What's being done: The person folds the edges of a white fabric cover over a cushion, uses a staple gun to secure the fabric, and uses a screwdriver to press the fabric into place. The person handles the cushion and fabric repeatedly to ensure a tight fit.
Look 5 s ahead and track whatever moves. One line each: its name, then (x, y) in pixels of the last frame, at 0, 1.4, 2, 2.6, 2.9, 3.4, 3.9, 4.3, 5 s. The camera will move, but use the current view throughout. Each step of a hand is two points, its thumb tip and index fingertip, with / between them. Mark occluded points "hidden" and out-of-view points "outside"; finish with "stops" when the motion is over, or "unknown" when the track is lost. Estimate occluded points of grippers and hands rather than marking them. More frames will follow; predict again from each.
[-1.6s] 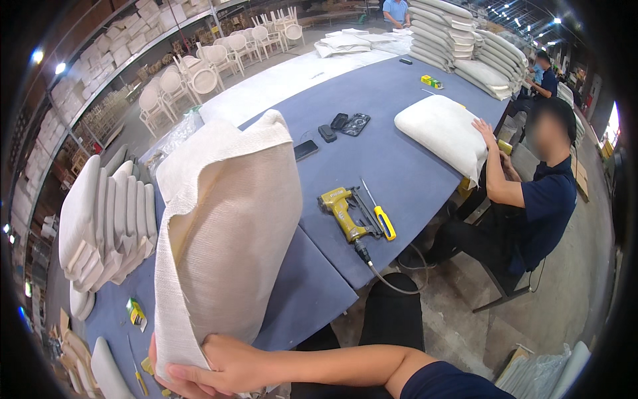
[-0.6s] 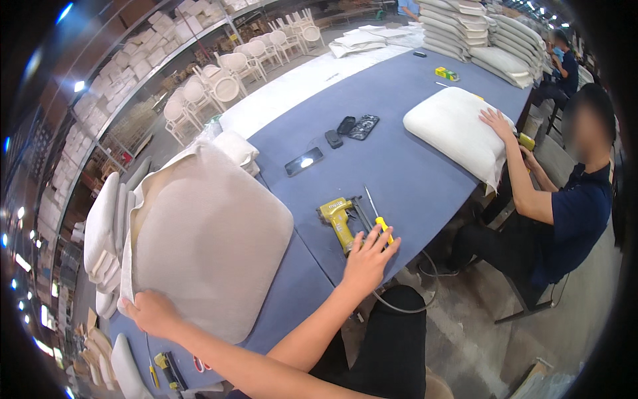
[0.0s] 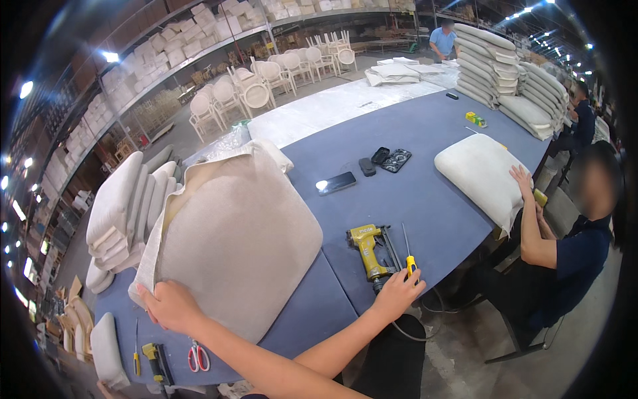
white fabric-covered seat cushion: (234, 239) (213, 256) (216, 269) (209, 278) (208, 281) (217, 300) (217, 297) (217, 297) (210, 278)
large yellow-handled screwdriver: (410, 258) (75, 295) (50, 265) (55, 281) (86, 293) (97, 314) hidden (108, 394) hidden
left hand: (409, 292)/(420, 280) (85, 290)/(93, 297) (69, 268)/(85, 275) (67, 277)/(89, 282) (102, 292)/(120, 294) (116, 330)/(134, 327) unknown
right hand: (135, 281)/(160, 324) (154, 305)/(180, 341) (162, 323)/(188, 358) (164, 326)/(190, 361) (167, 335)/(186, 358) (190, 356)/(201, 371) (194, 357)/(193, 359) (200, 353)/(200, 355) (176, 338)/(196, 367)

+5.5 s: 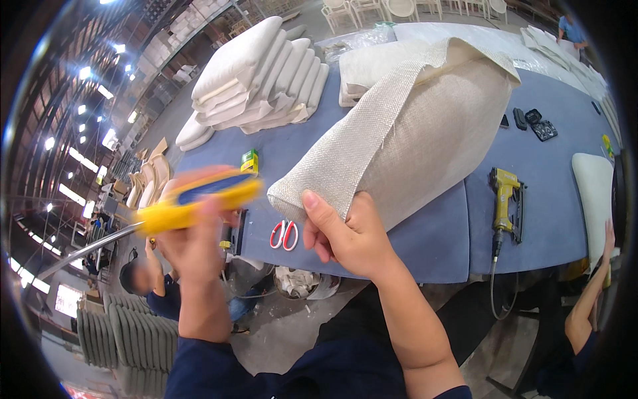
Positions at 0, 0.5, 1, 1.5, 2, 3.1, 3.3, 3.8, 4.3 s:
large yellow-handled screwdriver: (152, 220) (141, 131) (142, 105) (196, 114) (107, 216) (136, 178) (141, 159) (229, 114) (115, 164)
left hand: (196, 198)/(201, 171) (204, 134)/(224, 144) (187, 107)/(218, 124) (218, 128)/(245, 145) (120, 199)/(147, 172) (188, 166)/(221, 165) (179, 157)/(209, 151) (244, 142)/(259, 157) (225, 162)/(235, 152)

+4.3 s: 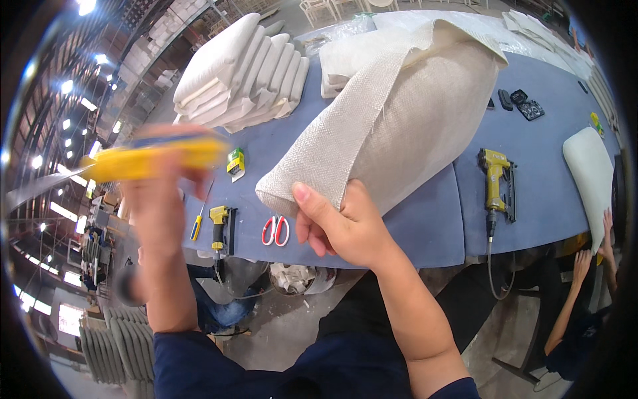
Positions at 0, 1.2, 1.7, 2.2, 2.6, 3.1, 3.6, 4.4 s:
white fabric-covered seat cushion: (401, 118) (400, 116) (408, 155) (381, 126) (356, 104) (374, 120) (371, 129) (398, 146)
large yellow-handled screwdriver: (102, 167) (184, 130) (236, 189) hidden hidden hidden hidden hidden
yellow pneumatic staple gun: (496, 180) (496, 180) (496, 180) (496, 180) (496, 180) (496, 180) (496, 175) (346, 294)
left hand: (211, 156)/(221, 146) (209, 147)/(237, 150) (282, 200)/(286, 207) (284, 179)/(309, 161) (276, 141)/(292, 139) (255, 163)/(259, 153) (311, 172)/(310, 150) (327, 205)/(315, 168)
right hand: (298, 184)/(309, 239) (295, 187)/(304, 239) (342, 237)/(330, 238) (317, 188)/(311, 206) (281, 154)/(288, 192) (361, 190)/(349, 187) (496, 192)/(507, 171) (328, 304)/(341, 256)

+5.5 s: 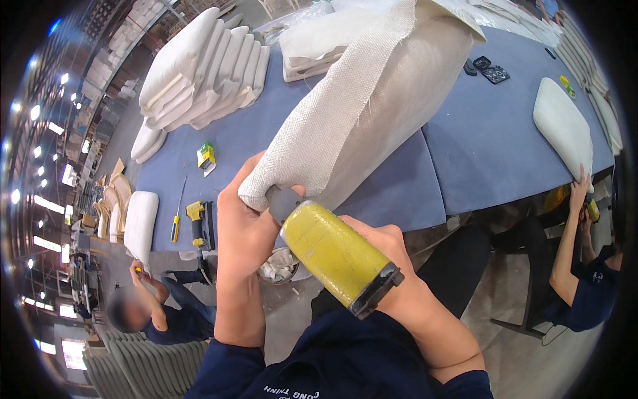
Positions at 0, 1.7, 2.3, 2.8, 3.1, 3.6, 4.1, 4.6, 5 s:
white fabric-covered seat cushion: (371, 105) (371, 105) (373, 110) (371, 110) (370, 110) (370, 106) (362, 95) (343, 96) (399, 158)
yellow pneumatic staple gun: (334, 251) (351, 259) (350, 262) (346, 262) (346, 265) (338, 263) (378, 229) (507, 150) (495, 157)
left hand: (304, 188)/(287, 153) (313, 199)/(286, 139) (311, 215)/(288, 140) (306, 214)/(285, 144) (309, 220)/(288, 144) (293, 219)/(286, 157) (280, 198)/(275, 139) (266, 173)/(252, 122) (328, 226)/(317, 181)
right hand: (318, 272)/(319, 227) (327, 269)/(332, 220) (331, 268)/(337, 222) (331, 263)/(335, 220) (332, 264)/(336, 221) (322, 270)/(322, 228) (367, 256)/(367, 202) (508, 166)/(511, 144) (506, 144)/(502, 135)

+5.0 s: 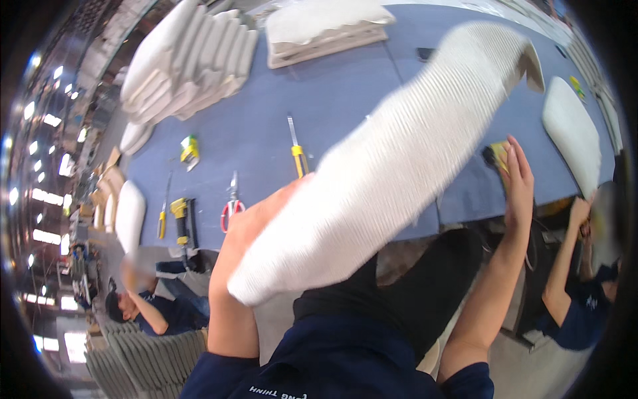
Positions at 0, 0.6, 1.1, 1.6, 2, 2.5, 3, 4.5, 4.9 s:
white fabric-covered seat cushion: (389, 165) (381, 195) (380, 199) (375, 198) (361, 160) (371, 181) (377, 185) (368, 176) (367, 179)
large yellow-handled screwdriver: (297, 151) hidden hidden hidden hidden (243, 221) (307, 233) (327, 238) (339, 235)
yellow pneumatic staple gun: (500, 164) (510, 176) stops
left hand: (297, 251)/(287, 196) (287, 241)/(297, 217) (333, 286)/(343, 269) (291, 208)/(284, 194) (294, 178)/(287, 161) (232, 242)/(236, 221) (317, 254)/(312, 231) (312, 256)/(316, 238) (320, 255)/(329, 233)
right hand: (515, 153)/(510, 140) (480, 225)/(477, 204) (483, 231)/(468, 225) (476, 240)/(461, 231) (463, 235)/(450, 221) (442, 245)/(433, 236) (471, 374)/(466, 377) (437, 130)/(448, 115) (446, 120)/(454, 109)

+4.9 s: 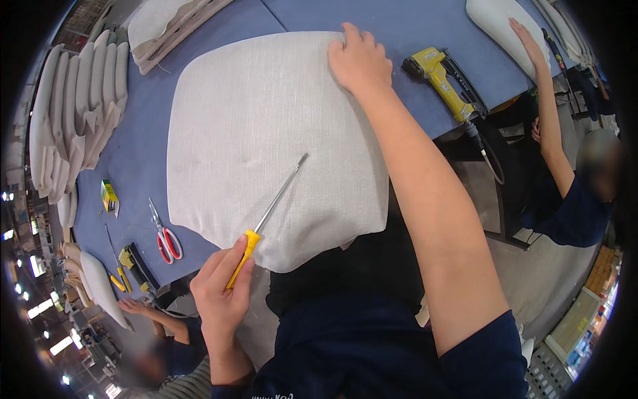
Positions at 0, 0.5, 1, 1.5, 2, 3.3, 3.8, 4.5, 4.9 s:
large yellow-handled screwdriver: (252, 236) (252, 238) (259, 236) (264, 239) (259, 239) (285, 241) (269, 241) (266, 239) (264, 239)
left hand: (247, 261)/(243, 237) (249, 261)/(245, 238) (259, 255)/(250, 237) (263, 257)/(252, 239) (261, 259)/(251, 238) (281, 262)/(271, 246) (246, 248)/(254, 247) (240, 249)/(253, 259) (235, 249)/(247, 266)
right hand: (341, 45)/(349, 29) (338, 43)/(347, 30) (339, 43)/(348, 30) (339, 43)/(348, 32) (338, 43)/(348, 30) (339, 43)/(350, 32) (332, 46)/(342, 40) stops

